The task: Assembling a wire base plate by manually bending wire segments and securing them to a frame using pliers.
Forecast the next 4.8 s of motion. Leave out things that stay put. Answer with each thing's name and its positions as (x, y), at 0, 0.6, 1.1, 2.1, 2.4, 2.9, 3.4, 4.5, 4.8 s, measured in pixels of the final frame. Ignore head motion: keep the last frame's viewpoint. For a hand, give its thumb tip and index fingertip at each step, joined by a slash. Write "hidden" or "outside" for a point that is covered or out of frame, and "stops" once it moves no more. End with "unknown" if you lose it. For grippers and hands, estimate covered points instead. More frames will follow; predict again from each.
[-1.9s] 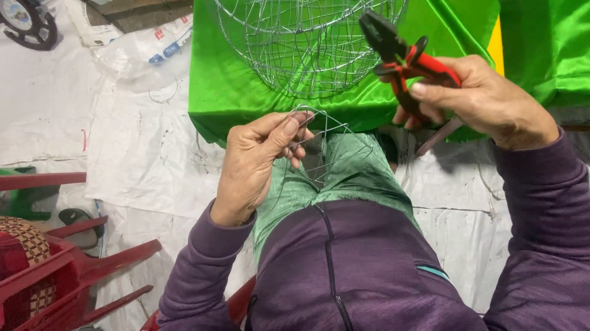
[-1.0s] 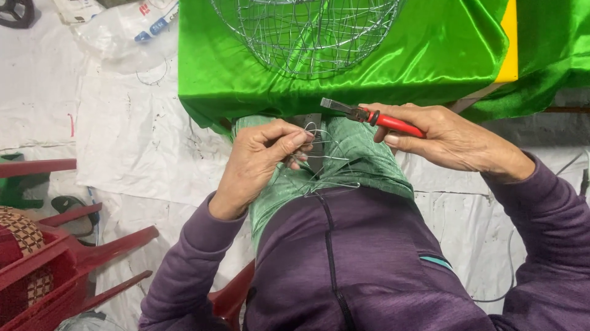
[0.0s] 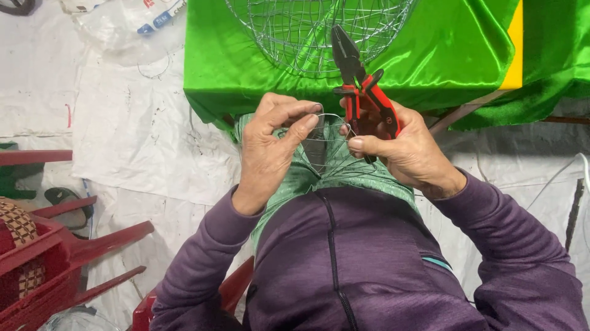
red and black pliers: (361, 92) (358, 98) (360, 96) (361, 94) (362, 92) (358, 94) (393, 78) (395, 126) (394, 127)
small wire base plate: (332, 147) (339, 152) (345, 153) (350, 162) (353, 160) (363, 160) (356, 149) (335, 148) (335, 150)
left hand: (316, 122)/(317, 108) (331, 126)/(335, 114) (322, 126)/(333, 106) (331, 139)/(320, 110) (332, 139)/(329, 119) (331, 135)/(345, 141) (326, 133)/(336, 116) (333, 146)/(328, 123) (330, 145)/(324, 125)
right hand: (354, 147)/(347, 101) (353, 154)/(344, 97) (355, 151)/(346, 97) (359, 148)/(350, 98) (362, 146)/(352, 95) (362, 147)/(347, 100) (405, 103)/(383, 71) (419, 144)/(383, 122) (421, 146)/(383, 122)

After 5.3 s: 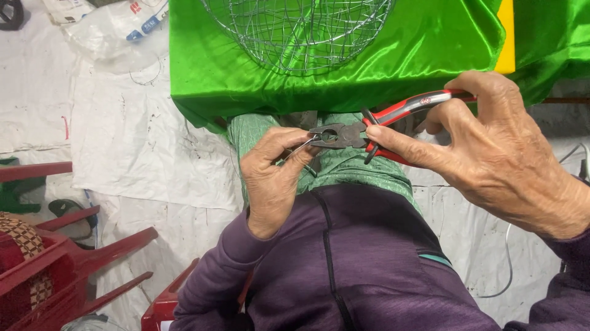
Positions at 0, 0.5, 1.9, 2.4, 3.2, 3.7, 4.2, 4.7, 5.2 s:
red and black pliers: (383, 131) (379, 126) (436, 14) (467, 44) stops
small wire base plate: (324, 154) (322, 152) (324, 116) (356, 92) (359, 99) (349, 112) stops
left hand: (320, 150)/(313, 134) (320, 151)/(314, 135) (309, 107)/(304, 70) (311, 79)/(276, 27) (325, 149)/(320, 135) (291, 136)/(290, 131) (299, 137)/(291, 120) (295, 135)/(294, 109) (294, 117)/(300, 116)
right hand: (414, 138)/(369, 128) (407, 137)/(364, 122) (426, 39)/(445, 6) (386, 57)/(370, 34) (398, 65)/(390, 39) (388, 79)/(376, 63) (387, 79)/(374, 69) (384, 82)/(372, 79) (367, 85)/(360, 80)

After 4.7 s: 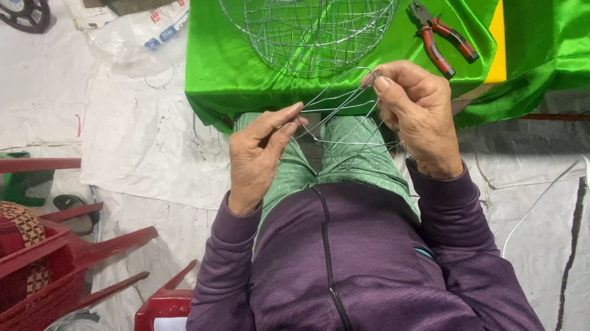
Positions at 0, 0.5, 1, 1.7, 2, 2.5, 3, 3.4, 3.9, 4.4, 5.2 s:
small wire base plate: (350, 112) (348, 115) (350, 106) (357, 80) (352, 84) (347, 61) (262, 2) outside outside (316, 3) (333, 18)
left hand: (296, 129)/(296, 104) (296, 114)/(302, 114) (298, 112)/(305, 112) (312, 120)/(307, 89) (309, 116)/(309, 95) (290, 107)/(293, 95) (231, 46)/(234, 35) (246, 55)/(246, 45) (277, 77)/(278, 72) (283, 75)/(256, 48) (270, 83)/(274, 77)
right hand: (378, 83)/(368, 80) (364, 86)/(358, 81) (362, 71)/(357, 69) (375, 33)/(366, 34) (372, 37)/(362, 44) outside (305, 79)/(293, 72) (325, 22)/outside (335, 27)/(338, 1) (333, 33)/(335, 32) (369, 36)/(356, 41)

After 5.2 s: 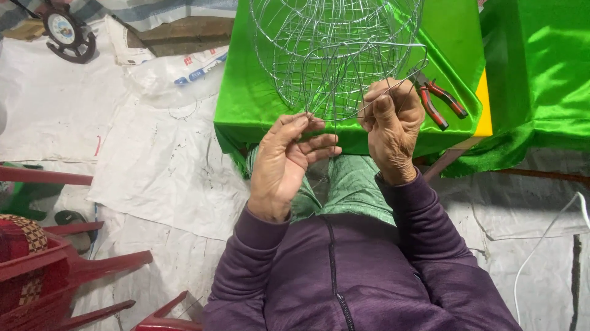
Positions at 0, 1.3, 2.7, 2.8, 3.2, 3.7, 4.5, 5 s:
small wire base plate: (355, 79) (351, 76) (341, 83) (337, 88) (313, 85) (315, 72) (291, 64) outside
left hand: (300, 120)/(304, 117) (301, 119)/(302, 109) (304, 122)/(305, 108) (300, 121)/(300, 109) (285, 116)/(281, 107) (271, 58)/(282, 32) (224, 11)/outside outside
right hand: (382, 94)/(371, 97) (373, 91)/(365, 93) (368, 98)/(358, 84) (368, 110)/(369, 66) (322, 130)/(307, 101) (323, 118)/(310, 99) (336, 106)/(336, 103) (364, 25)/(350, 22)

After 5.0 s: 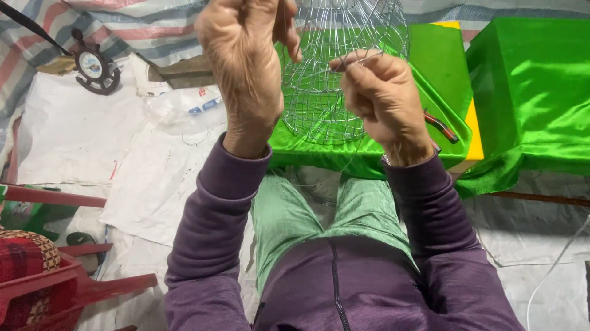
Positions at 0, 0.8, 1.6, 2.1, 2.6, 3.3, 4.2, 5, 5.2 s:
small wire base plate: (318, 46) (335, 84) (343, 137) (349, 138) (353, 141) (351, 140) (355, 142) (340, 133) (343, 134)
left hand: outside (303, 66)/(308, 47) (317, 125)/(325, 114) (317, 128)/(322, 113) (327, 132)/(332, 113) (320, 134)/(324, 114) (326, 133)/(330, 111) (303, 121)/(308, 102) (308, 123)/(313, 102)
right hand: (352, 68)/(341, 66) (354, 112)/(351, 109) (370, 115)/(371, 94) (373, 113)/(379, 91) (380, 112)/(376, 96) (383, 116)/(383, 96) (398, 107)/(383, 118) (379, 116)/(368, 110) (389, 112)/(386, 94)

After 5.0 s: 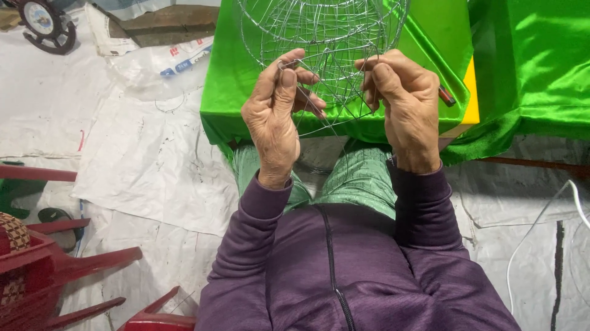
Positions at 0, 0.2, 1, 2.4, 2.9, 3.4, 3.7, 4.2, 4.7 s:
small wire base plate: (334, 92) (337, 93) (300, 58) (314, 26) (315, 40) (312, 36) (303, 39) (302, 39) (310, 41)
left hand: (290, 77)/(296, 52) (297, 78)/(302, 53) (263, 32)/(269, 7) outside (314, 36)/(312, 20) (277, 18)/outside (279, 18)/outside (277, 15)/outside (296, 31)/outside
right hand: (378, 71)/(366, 64) (391, 66)/(387, 44) (331, 97)/(313, 78) (346, 69)/(336, 51) (341, 73)/(332, 61) (341, 74)/(330, 61) (332, 81)/(322, 65) (325, 83)/(312, 70) (332, 82)/(322, 65)

